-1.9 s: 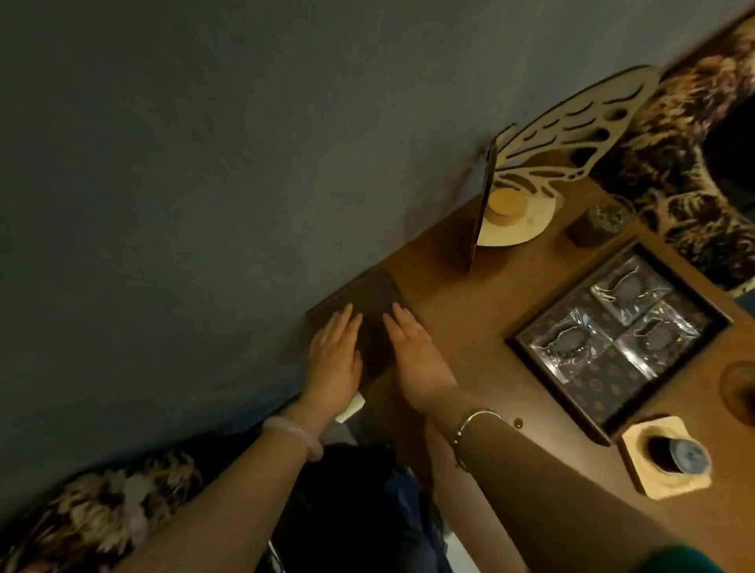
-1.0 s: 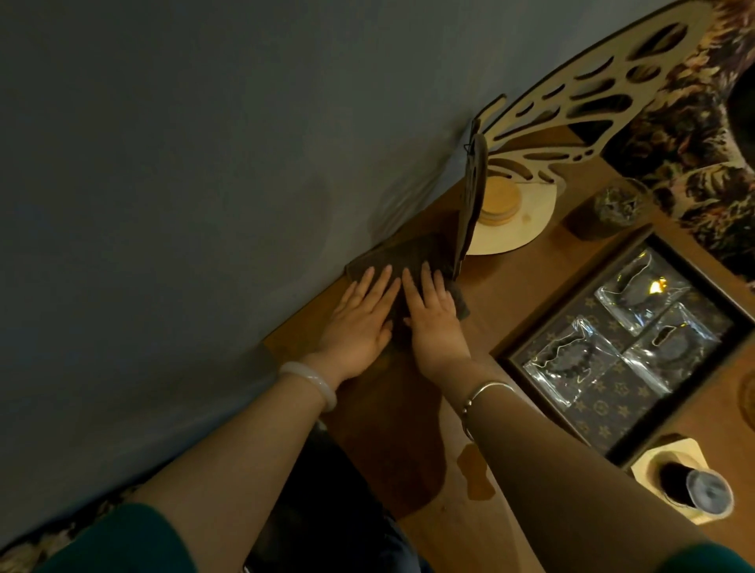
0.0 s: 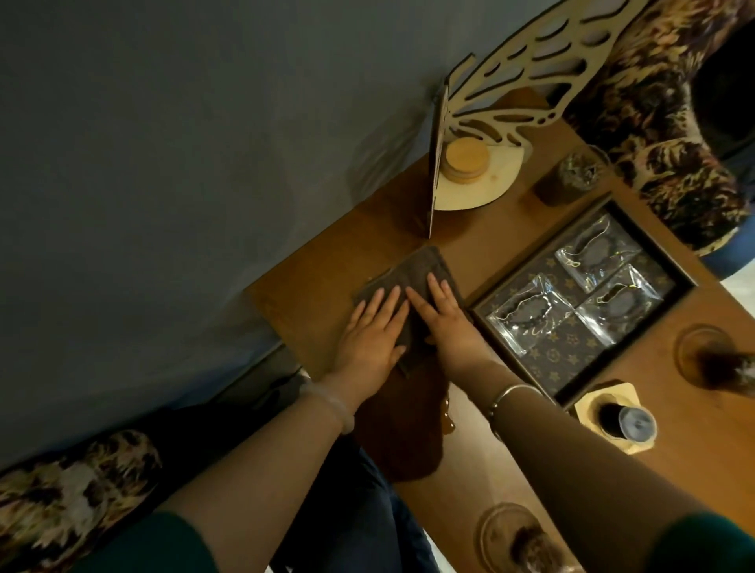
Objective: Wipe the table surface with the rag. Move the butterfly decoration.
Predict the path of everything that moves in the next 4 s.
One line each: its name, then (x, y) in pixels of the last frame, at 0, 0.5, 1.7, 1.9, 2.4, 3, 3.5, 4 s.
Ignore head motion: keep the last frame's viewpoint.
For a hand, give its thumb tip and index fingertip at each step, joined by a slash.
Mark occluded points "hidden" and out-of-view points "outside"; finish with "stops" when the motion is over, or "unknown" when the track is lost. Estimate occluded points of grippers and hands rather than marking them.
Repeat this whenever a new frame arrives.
dark gray folded rag: (408, 304) (390, 371) (477, 408) (477, 424) (424, 429) (499, 437) (445, 364) (442, 368)
left hand: (403, 339)/(407, 295) (373, 419)/(379, 375) (433, 439)/(460, 403) (423, 437)/(466, 413) (372, 479)/(399, 433) (459, 451)/(492, 415) (412, 325)/(425, 320) (450, 207)/(442, 195)
right hand: (432, 335)/(411, 280) (382, 415)/(383, 358) (464, 446)/(475, 380) (457, 463)/(481, 399) (411, 473)/(412, 409) (469, 468)/(505, 408) (430, 400)/(441, 329) (558, 187)/(581, 146)

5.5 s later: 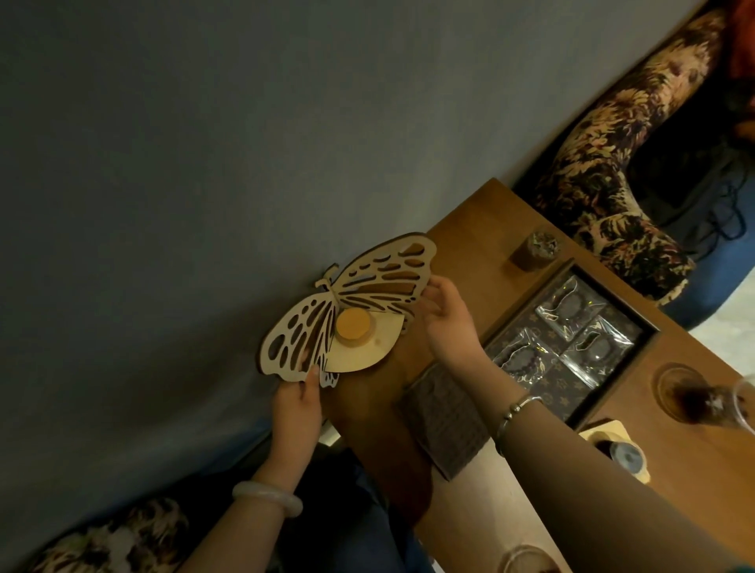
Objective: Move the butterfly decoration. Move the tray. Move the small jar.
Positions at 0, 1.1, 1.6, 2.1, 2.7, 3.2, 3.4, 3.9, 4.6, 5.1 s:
dark gray folded rag: (452, 418) (448, 402) (448, 405) (432, 396) (452, 353) (491, 311) (501, 301) (511, 301) stops
brown tray with bagged bracelets: (566, 348) (565, 352) (552, 352) (574, 376) (590, 382) stops
small glass jar of dried herbs: (538, 249) (538, 249) (538, 249) (538, 249) (538, 249) (538, 249) (538, 249) (558, 242) (477, 326) (361, 328)
left hand: (317, 365)/(320, 352) (469, 447)/(476, 407) (468, 438)/(473, 388) (456, 422)/(454, 379) (479, 368)/(477, 336) (522, 330)/(521, 297) (531, 319)/(531, 286) (526, 313)/(531, 277) (475, 362)/(455, 316) (377, 347)/(346, 321)
right hand: (426, 314)/(422, 276) (569, 406)/(573, 398) (604, 386)/(616, 395) (627, 414)/(637, 417) (567, 368)/(570, 343) (542, 282)/(574, 245) (528, 253)/(574, 205) (541, 248)/(585, 199) (459, 340)/(502, 281) (355, 355)/(393, 283)

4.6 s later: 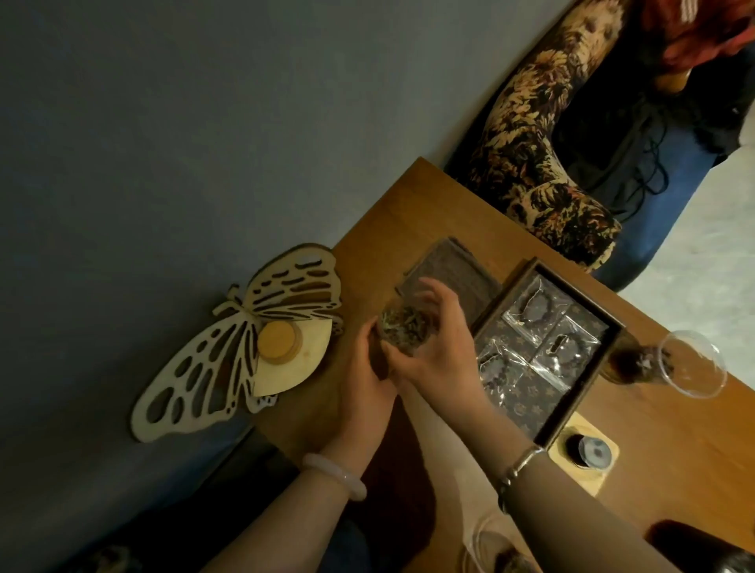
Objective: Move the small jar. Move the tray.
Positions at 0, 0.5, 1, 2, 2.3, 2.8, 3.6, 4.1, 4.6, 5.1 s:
dark gray folded rag: (451, 284) (451, 284) (451, 284) (458, 279) (459, 278) (405, 276) (371, 270) (436, 201) (482, 227) (456, 300)
brown tray with bagged bracelets: (537, 358) (537, 358) (537, 358) (537, 358) (537, 358) (519, 339) (519, 335) (540, 348) (547, 342) (543, 340)
small glass jar of dried herbs: (405, 326) (279, 346) (264, 330) (277, 329) stops
left hand: (407, 364)/(382, 318) (299, 364)/(261, 340) (284, 342)/(243, 333) (464, 319)/(485, 293) (482, 307)/(494, 283) (427, 294)/(421, 262) (389, 257)/(357, 245) (456, 204)/(435, 178) (490, 253)/(496, 225) (462, 330)/(472, 302)
right hand: (381, 348)/(420, 278) (266, 383)/(303, 295) (282, 351)/(275, 330) (530, 358)/(547, 333) (498, 342)/(513, 323) (461, 308)/(478, 303) (461, 308)/(478, 304) (482, 312)/(495, 308) (496, 302)/(506, 299) (505, 310)/(508, 299)

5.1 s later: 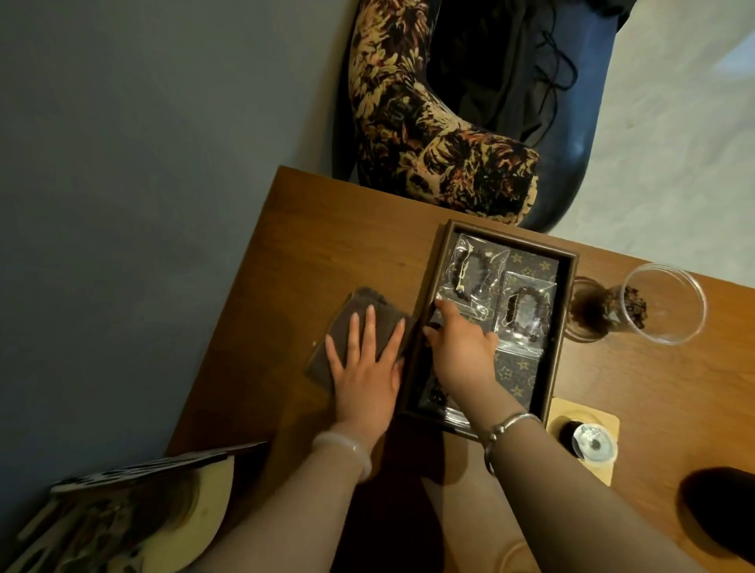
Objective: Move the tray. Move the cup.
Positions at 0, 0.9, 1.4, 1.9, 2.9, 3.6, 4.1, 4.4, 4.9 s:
dark gray folded rag: (360, 348) (340, 444) (340, 444) (340, 444) (340, 444) (355, 439) (477, 391) (504, 303) (487, 263)
brown tray with bagged bracelets: (491, 331) (491, 338) (476, 318) (351, 266) (305, 261) stops
left hand: (397, 358)/(397, 319) (444, 352)/(432, 307) (409, 303)/(413, 289) (284, 241)/(298, 234) (288, 273)/(290, 255) (318, 451)/(322, 416) (430, 414)/(456, 374) (462, 317)/(484, 281) (444, 287)/(451, 256)
right hand: (434, 318)/(435, 299) (556, 358)/(563, 353) (536, 341)/(535, 326) (398, 285)/(395, 282) (385, 307)/(385, 286) (336, 439)/(338, 392) (451, 395)/(467, 352) (474, 303)/(493, 269) (453, 274)/(459, 233)

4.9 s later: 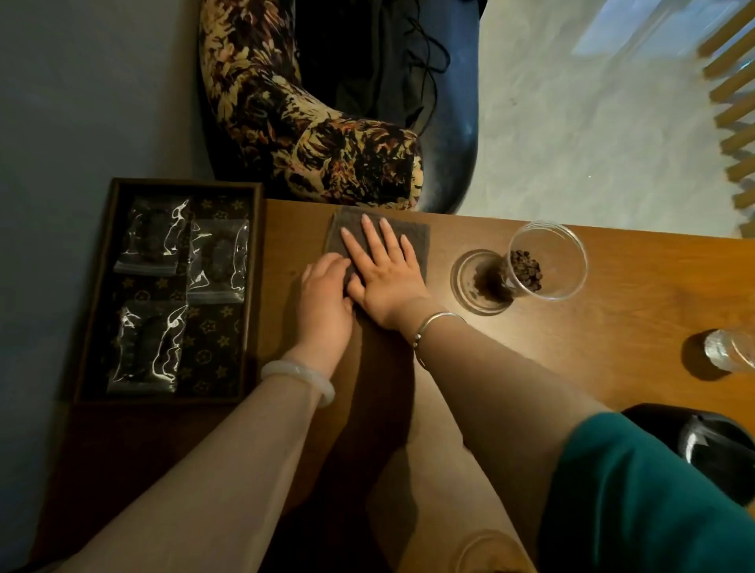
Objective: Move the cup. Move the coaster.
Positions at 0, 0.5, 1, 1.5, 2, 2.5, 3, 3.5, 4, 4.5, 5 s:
dark gray folded rag: (377, 254) (447, 289) (440, 298) stops
clear plastic cup with coffee beans: (537, 266) (537, 266) (537, 266) (544, 267) (381, 258) (295, 283) stops
square wooden coaster with coffee capsule: (506, 419) (506, 419) (506, 419) (506, 419) (506, 419) (506, 419) (507, 420) (495, 422) (325, 406) (299, 385) (297, 390)
left hand: (342, 288)/(343, 254) (421, 326)/(414, 289) (509, 308)/(499, 251) (548, 303)/(534, 244) (421, 288)/(354, 239) (335, 303)/(264, 271) (450, 402)/(452, 377) (495, 420)/(472, 402) (309, 414)/(284, 392) (281, 398)/(258, 378) (291, 434)/(259, 394)
right hand: (349, 273)/(347, 228) (439, 298)/(435, 244) (627, 235)/(623, 185) (586, 314)/(571, 255) (456, 312)/(426, 256) (503, 330)/(476, 300) (551, 376)/(541, 375) (513, 410)/(522, 411) (335, 414)/(356, 396) (307, 396)/(327, 376) (360, 384)/(360, 379)

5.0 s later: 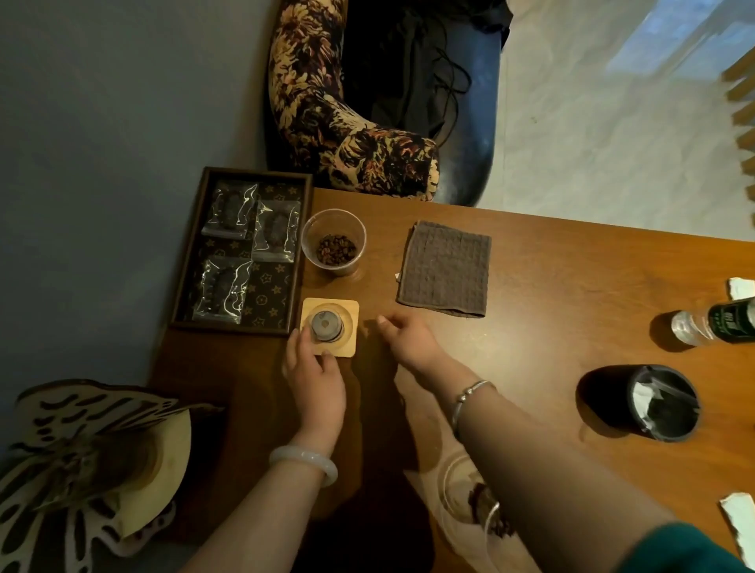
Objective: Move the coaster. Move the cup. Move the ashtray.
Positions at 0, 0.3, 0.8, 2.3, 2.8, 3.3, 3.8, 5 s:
dark gray folded rag: (445, 269) (445, 269) (445, 269) (445, 269) (445, 269) (445, 269) (445, 269) (440, 306)
clear plastic cup with coffee beans: (495, 514) (495, 514) (495, 514) (310, 403) (304, 409) stops
small white tissue scrap: (510, 434) (510, 434) (510, 434) (510, 434) (510, 434) (516, 435) (475, 403) (415, 286)
left hand: (325, 349)/(303, 320) (372, 383)/(366, 356) (508, 511)/(488, 502) (279, 402)/(283, 394) (372, 374)/(370, 343) (512, 439)/(518, 402) (475, 407)/(478, 391) (413, 287)/(427, 273)
right hand: (377, 319)/(377, 321) (480, 346)/(466, 347) (545, 501)/(545, 503) (341, 418)/(338, 392) (446, 396)/(436, 376) (546, 364)/(543, 364) (463, 292)/(453, 263) (406, 310)/(415, 271)

